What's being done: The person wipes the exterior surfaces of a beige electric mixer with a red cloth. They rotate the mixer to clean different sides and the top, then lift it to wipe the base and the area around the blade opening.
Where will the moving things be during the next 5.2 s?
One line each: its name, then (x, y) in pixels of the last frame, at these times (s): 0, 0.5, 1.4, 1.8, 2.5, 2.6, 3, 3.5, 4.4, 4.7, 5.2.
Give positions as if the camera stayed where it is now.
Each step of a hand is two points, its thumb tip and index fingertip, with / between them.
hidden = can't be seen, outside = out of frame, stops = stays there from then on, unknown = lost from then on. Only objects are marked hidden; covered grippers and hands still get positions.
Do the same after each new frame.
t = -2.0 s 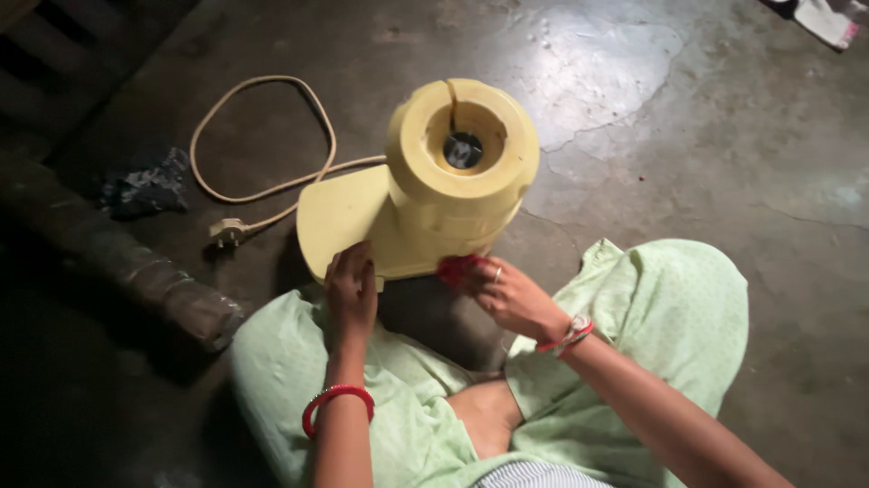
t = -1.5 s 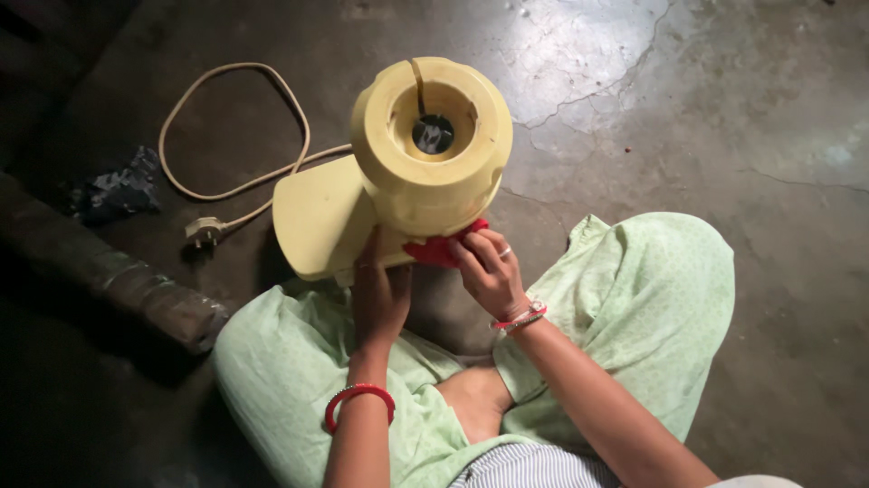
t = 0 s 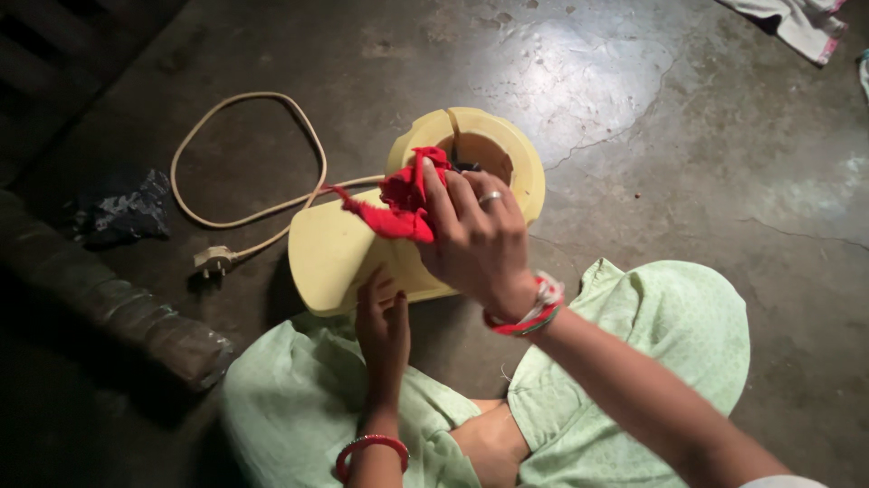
red cloth: (405, 199) (441, 250) (438, 261) (448, 310) (425, 152) (432, 183) (432, 156) (429, 237) (446, 179) (437, 162) (426, 255)
left hand: (403, 294)/(385, 266) (401, 300)/(388, 275) (400, 303)/(394, 280) (445, 310)/(408, 283) (439, 159)/(403, 128) (457, 194)/(413, 162) (440, 140)/(429, 142) (457, 233)/(410, 208) (474, 198)/(453, 179) (447, 125)/(450, 128) (422, 241)/(390, 211)
right hand: (421, 225)/(431, 168) (441, 271)/(436, 257) (452, 293)/(441, 273) (478, 315)/(455, 282) (515, 160)/(500, 136) (514, 172)/(496, 155) (507, 191)/(491, 176) (515, 181)/(496, 167) (514, 188)/(494, 171) stops

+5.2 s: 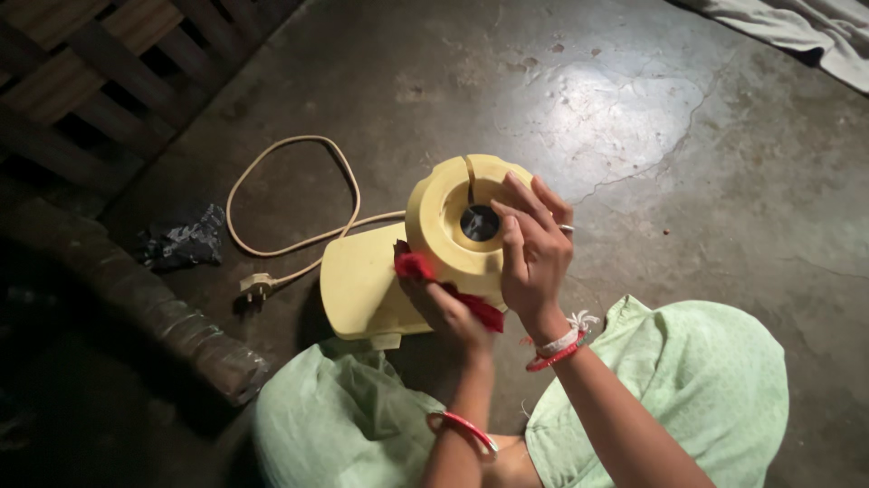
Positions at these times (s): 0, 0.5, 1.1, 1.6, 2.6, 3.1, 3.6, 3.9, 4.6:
red cloth: (432, 281) (431, 179) (458, 224) (433, 204) (453, 258) (404, 214) (410, 260) (418, 238) (403, 198)
left hand: (428, 266)/(399, 238) (425, 152)/(453, 151) (454, 231)/(447, 204) (422, 204)/(419, 183) (441, 247)/(415, 216) (394, 191)/(415, 176) (401, 246)/(392, 216) (401, 246)/(403, 214) (401, 201)/(418, 183)

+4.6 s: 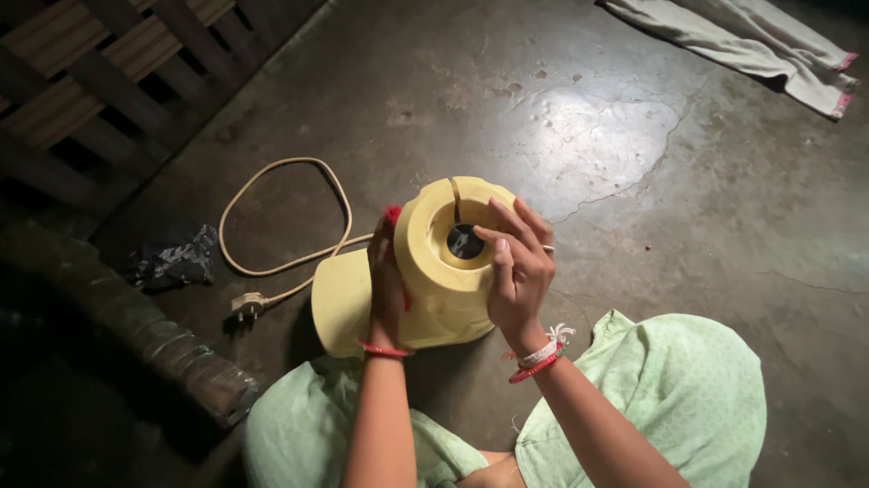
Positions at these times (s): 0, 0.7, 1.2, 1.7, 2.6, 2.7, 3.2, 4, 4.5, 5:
red cloth: (394, 220) (391, 218) (431, 326) (492, 341) (508, 284) (511, 299) (511, 188) (484, 191) (461, 173) (502, 206)
left hand: (392, 222)/(408, 205) (386, 221)/(400, 207) (410, 308)/(415, 295) (471, 328)/(486, 313) (459, 281)/(452, 250) (458, 283)/(451, 251) (451, 285)/(445, 258) (447, 284)/(446, 259) (360, 294)/(323, 251) (350, 296)/(306, 253)
right hand: (501, 242)/(478, 228) (505, 237)/(479, 224) (516, 271)/(535, 222) (499, 340)/(498, 321) (516, 288)/(520, 274) (511, 298)/(516, 279) (513, 186)/(487, 174) (479, 209)/(491, 173) (452, 178)/(477, 143) (410, 206)/(414, 198)

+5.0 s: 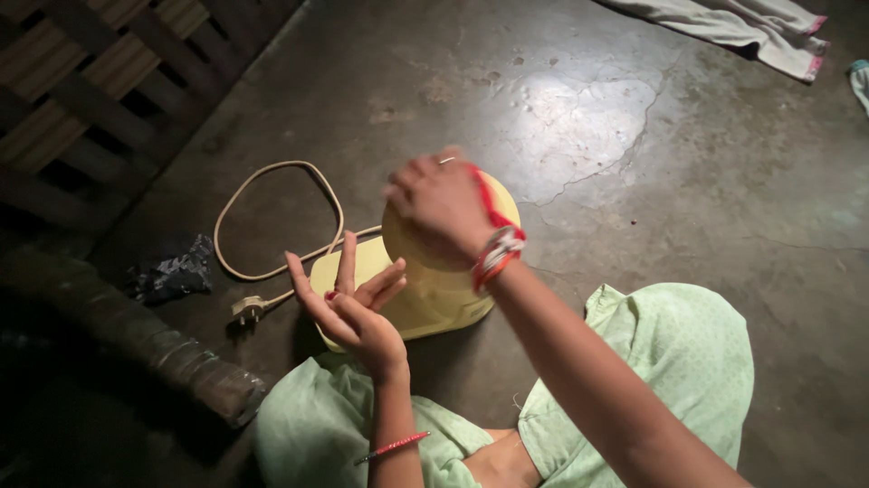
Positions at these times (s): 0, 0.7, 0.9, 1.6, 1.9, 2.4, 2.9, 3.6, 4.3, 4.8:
red cloth: (485, 197) (396, 250) (421, 210) (490, 294) (491, 189) (500, 280) (507, 223) (513, 251) (519, 249) (494, 307)
left hand: (339, 295)/(293, 256) (318, 304)/(291, 276) (337, 285)/(329, 253) (440, 263)/(444, 255) (441, 269)/(445, 261) (436, 268)/(440, 260) (440, 272)/(442, 260) (438, 271)/(442, 255) stops
right hand: (394, 202)/(397, 195) (387, 226)/(387, 221) (412, 178)/(425, 189) (485, 286)/(460, 271) (493, 176)/(475, 156) (492, 271)/(514, 232) (511, 219)/(484, 211) (520, 244)/(494, 233) (522, 235)/(498, 226) (492, 291)/(464, 279)

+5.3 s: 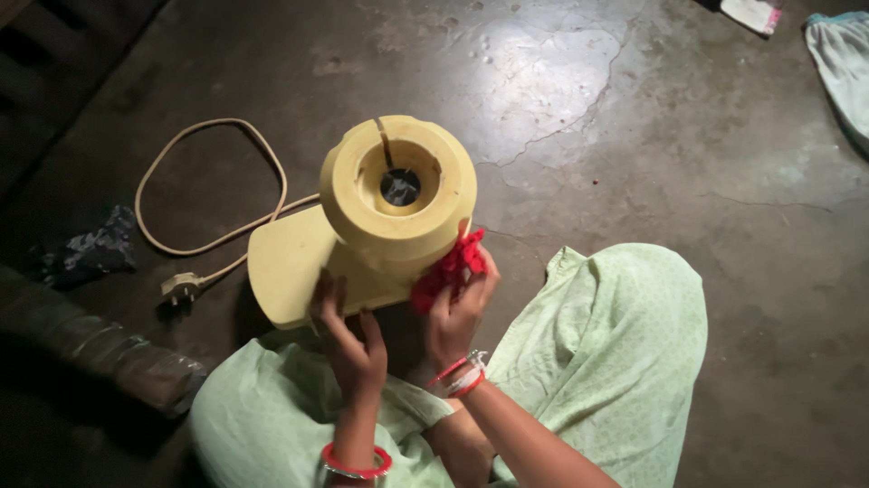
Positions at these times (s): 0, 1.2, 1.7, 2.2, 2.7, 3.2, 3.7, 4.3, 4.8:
red cloth: (449, 270) (427, 326) (437, 301) (433, 312) (415, 334) (441, 291) (455, 285) (392, 316) (435, 294)
left hand: (363, 306)/(331, 278) (375, 314)/(357, 283) (368, 315)/(361, 286) (373, 320)/(371, 298) (393, 320)/(391, 307) (389, 314)/(392, 304) (320, 306)/(324, 296) (317, 309)/(320, 296) (327, 307)/(329, 297)
right hand: (451, 283)/(470, 257) (448, 302)/(445, 294) (447, 282)/(449, 274) (442, 289)/(442, 286) (464, 297)/(454, 292) (463, 291)/(470, 273) (474, 270)/(471, 269) (421, 311)/(416, 308) (440, 291)/(434, 278)

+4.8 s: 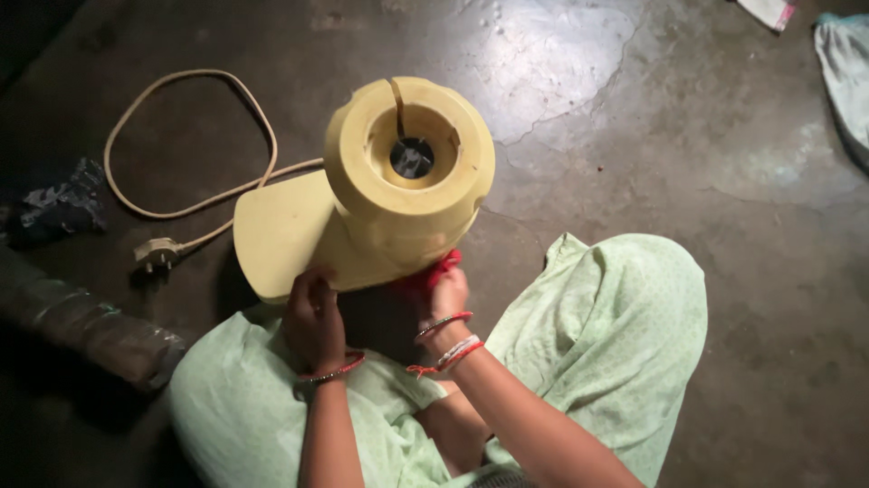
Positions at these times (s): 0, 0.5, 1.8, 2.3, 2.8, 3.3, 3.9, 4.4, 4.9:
red cloth: (432, 275) (437, 277) (444, 274) (406, 293) (374, 290) (389, 298) (392, 286) (398, 287) (343, 304)
left hand: (324, 284)/(325, 274) (326, 286)/(332, 275) (340, 279)/(340, 270) (335, 286)/(339, 271) (338, 295)/(346, 273) (363, 305)/(380, 284) (242, 280)/(233, 274) (251, 279)/(245, 274) (259, 274)/(243, 273)
right hand: (436, 272)/(431, 259) (449, 258)/(429, 250) (442, 266)/(435, 251) (411, 293)/(410, 285) (398, 297)/(386, 264) (392, 318)/(395, 294) (409, 308)/(393, 287) (417, 301)/(401, 285) (355, 316)/(343, 289)

